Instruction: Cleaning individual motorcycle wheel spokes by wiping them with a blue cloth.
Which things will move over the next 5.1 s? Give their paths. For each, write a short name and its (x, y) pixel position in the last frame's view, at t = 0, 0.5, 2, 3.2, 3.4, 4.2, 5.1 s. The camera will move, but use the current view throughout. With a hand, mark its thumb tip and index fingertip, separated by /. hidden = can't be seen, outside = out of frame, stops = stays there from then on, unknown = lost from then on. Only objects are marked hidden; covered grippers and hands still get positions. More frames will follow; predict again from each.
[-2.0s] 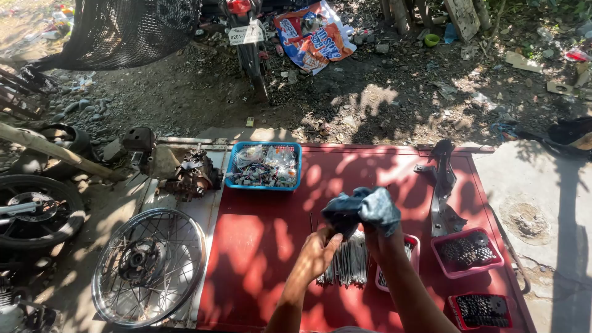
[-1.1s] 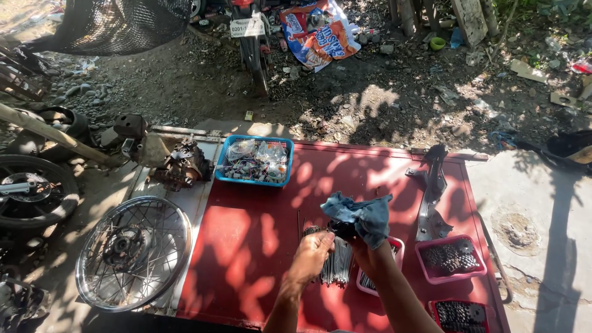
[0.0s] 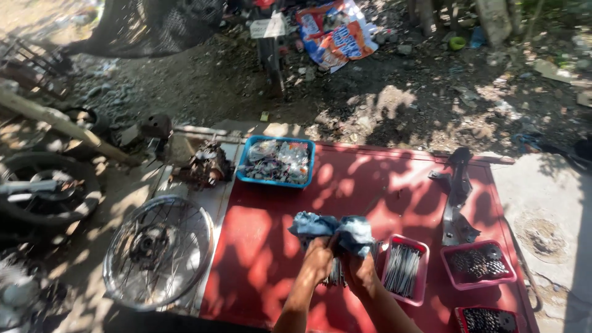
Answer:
blue cloth: (335, 231) (342, 223) (339, 218) (354, 215) (384, 205) (356, 221) (377, 224)
metal wheel spoke: hidden hidden (323, 236) (371, 206) (362, 226) (389, 222) (361, 242)
left hand: (329, 248)/(341, 233) (316, 237)/(311, 256) (313, 240)/(318, 244) (346, 238)/(355, 242) (345, 234)/(348, 245) (340, 225)/(344, 209) (351, 257)/(348, 262)
right hand: (353, 237)/(347, 226) (367, 246)/(367, 244) (367, 226)/(364, 217) (361, 226)/(355, 218) (404, 211)/(396, 203) (362, 233)/(360, 226) (389, 234)/(389, 220)

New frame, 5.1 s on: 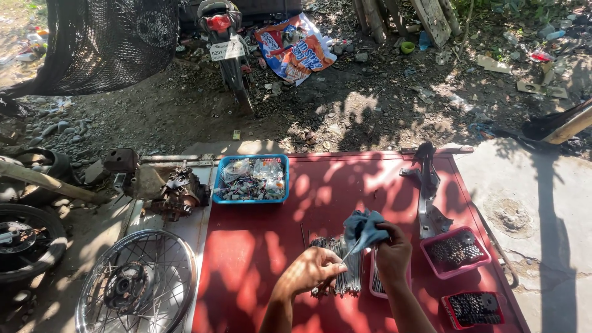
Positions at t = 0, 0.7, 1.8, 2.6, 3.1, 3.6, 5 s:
blue cloth: (364, 230) (376, 220) (377, 225) (368, 252) (374, 274) (411, 287) (397, 280)
metal wheel spoke: (352, 252) (350, 244) (345, 252) (337, 264) hidden hidden hidden
left hand: (343, 269)/(341, 274) (332, 250)/(334, 262) (325, 258)/(326, 273) (318, 264)/(318, 269) (374, 252)/(372, 255) (385, 271)/(384, 279) (386, 273)/(377, 271)
right hand: (378, 240)/(376, 226) (388, 227)/(383, 217) (389, 232)/(384, 225) (376, 268)/(368, 254) (378, 278)/(371, 273) (430, 263)/(418, 265) (387, 275)/(391, 278)

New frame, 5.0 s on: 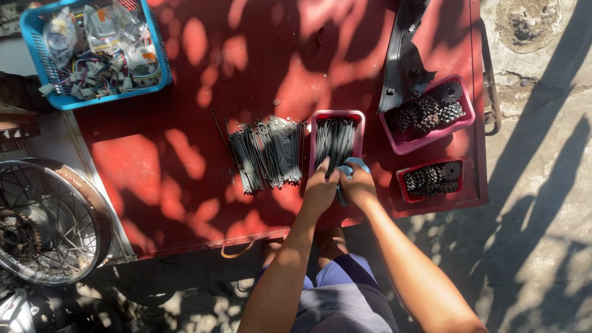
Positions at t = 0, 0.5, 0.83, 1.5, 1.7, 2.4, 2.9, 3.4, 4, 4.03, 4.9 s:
blue cloth: (352, 173) (312, 202) (286, 200) (286, 195) (287, 194) (285, 207) (286, 220) (308, 232) (269, 238) (269, 236) (193, 292)
metal wheel spoke: hidden hidden hidden hidden hidden hidden hidden (277, 212) (232, 237) (230, 237) (184, 277)
left hand: (336, 173)/(329, 162) (304, 191)/(308, 188) (274, 188)/(281, 191) (282, 171)/(284, 168) (281, 171)/(284, 170) (277, 182)/(280, 188) (279, 182)/(283, 179) (274, 207)/(274, 203) (223, 249)/(229, 243) (222, 247)/(226, 242) (183, 269)/(189, 256)
right hand: (339, 171)/(346, 167) (305, 187)/(309, 181) (279, 197)/(281, 188) (282, 176)/(281, 165) (280, 175)/(280, 167) (281, 186)/(282, 186) (278, 199)/(280, 198) (310, 207)/(305, 202) (298, 234)/(272, 235) (301, 239)/(274, 236) (202, 296)/(194, 274)

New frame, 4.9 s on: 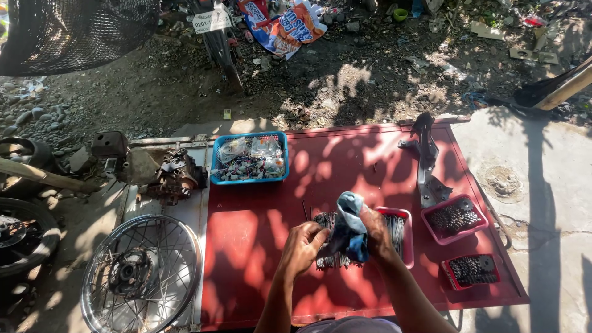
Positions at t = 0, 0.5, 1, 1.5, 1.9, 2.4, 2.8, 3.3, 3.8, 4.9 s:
blue cloth: (349, 228) (355, 228) (352, 240) (396, 222) (382, 211) (376, 226) (381, 213) (385, 213) (391, 214) (401, 213)
metal wheel spoke: (333, 233) (330, 229) (328, 217) (357, 189) (325, 191) (362, 210) (361, 215) (371, 220) (370, 212) (376, 207)
left hand: (327, 236)/(325, 235) (312, 236)/(316, 231) (309, 216)/(312, 227) (324, 202)/(329, 199) (324, 190)/(334, 190) (374, 203)/(373, 202) (380, 206)/(377, 211) (392, 210)/(389, 223) (380, 205)/(387, 218) (393, 204)/(390, 205)
right hand: (362, 218)/(347, 220) (362, 221)/(369, 237) (365, 225)/(360, 197) (401, 199)/(388, 198) (387, 207)/(385, 210) (384, 202)/(372, 195) (390, 201)/(386, 203) (400, 202)/(391, 204) (404, 200)/(396, 194) (402, 205)/(399, 196)

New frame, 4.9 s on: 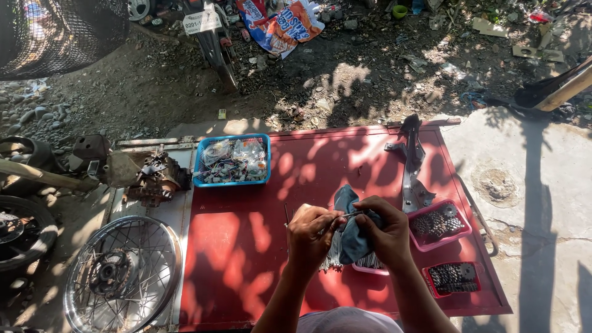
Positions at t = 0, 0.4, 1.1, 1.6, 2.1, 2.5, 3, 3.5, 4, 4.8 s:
blue cloth: (353, 227) (351, 215) (358, 220) (356, 248) (332, 278) (329, 273) (339, 274) (331, 260) (327, 268) (333, 251)
metal wheel spoke: (327, 219) (321, 212) (329, 204) (312, 219) (288, 224) (299, 217) (314, 211) (322, 201) (327, 209) (343, 179)
left hand: (343, 217)/(341, 217) (332, 221)/(327, 216) (290, 206)/(305, 212) (266, 209)/(291, 219) (251, 193)/(268, 198) (265, 174)/(282, 181) (299, 161)/(309, 175) (298, 151)/(312, 166) (311, 152)/(320, 170) (341, 178)/(352, 176)
right hand: (354, 219)/(353, 208) (370, 208)/(368, 198) (371, 199)/(366, 194) (350, 227)/(346, 229) (325, 242)/(323, 251) (320, 241)/(324, 255) (331, 241)/(319, 252) (331, 227)/(331, 247) (328, 231)/(327, 247) (340, 215)/(333, 229)

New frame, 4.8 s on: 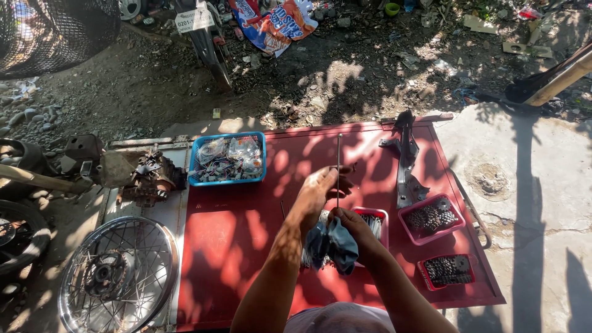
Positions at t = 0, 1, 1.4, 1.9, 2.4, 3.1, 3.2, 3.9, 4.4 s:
blue cloth: (330, 245) (365, 252) (373, 225) (377, 218) (351, 233) (304, 233) (323, 226) (308, 241) (308, 256)
metal wheel spoke: (339, 174) (347, 219) (355, 220) (360, 218) (347, 216) (327, 213) (311, 245) (289, 252) (297, 229)
left hand: (337, 172)/(348, 170) (338, 209)/(333, 226) (352, 224)/(346, 228) (340, 224)/(338, 236) (345, 230)/(346, 231) (309, 253)/(315, 247) (297, 254)/(301, 262) (285, 259)/(291, 256) (293, 252)/(294, 255)
right hand: (337, 209)/(330, 223) (364, 220)/(366, 230) (379, 203)/(381, 218) (388, 207)/(385, 200) (365, 222)/(358, 213) (321, 231)/(313, 228) (340, 224)/(338, 212) (320, 241)/(311, 242) (317, 251)/(314, 241)

